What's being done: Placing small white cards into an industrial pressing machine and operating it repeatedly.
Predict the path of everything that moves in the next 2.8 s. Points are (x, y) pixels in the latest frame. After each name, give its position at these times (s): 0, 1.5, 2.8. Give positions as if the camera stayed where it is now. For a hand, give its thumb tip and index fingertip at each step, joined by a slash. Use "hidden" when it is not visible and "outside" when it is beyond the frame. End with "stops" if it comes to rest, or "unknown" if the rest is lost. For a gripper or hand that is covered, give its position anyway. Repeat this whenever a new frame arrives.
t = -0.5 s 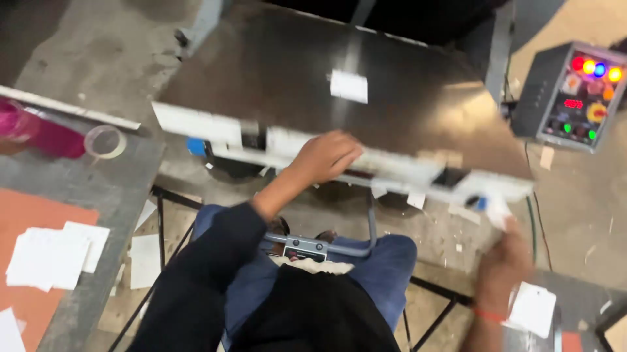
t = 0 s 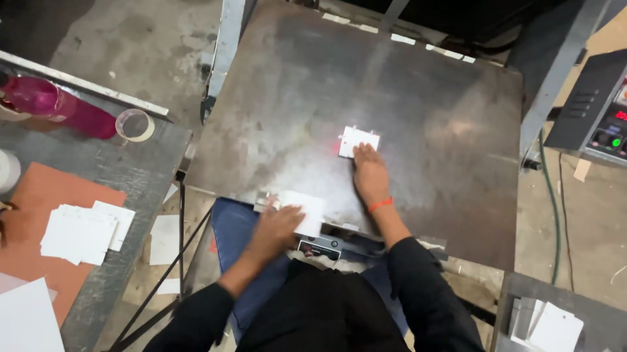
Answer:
small white card: (359, 142) hidden (134, 209)
small white card: hidden (572, 320) (380, 105)
left hand: (292, 230)/(302, 213) (294, 208)/(290, 206) (142, 231)/(138, 216)
right hand: (360, 163)/(356, 149) (558, 326)/(558, 336) (381, 117)/(378, 112)

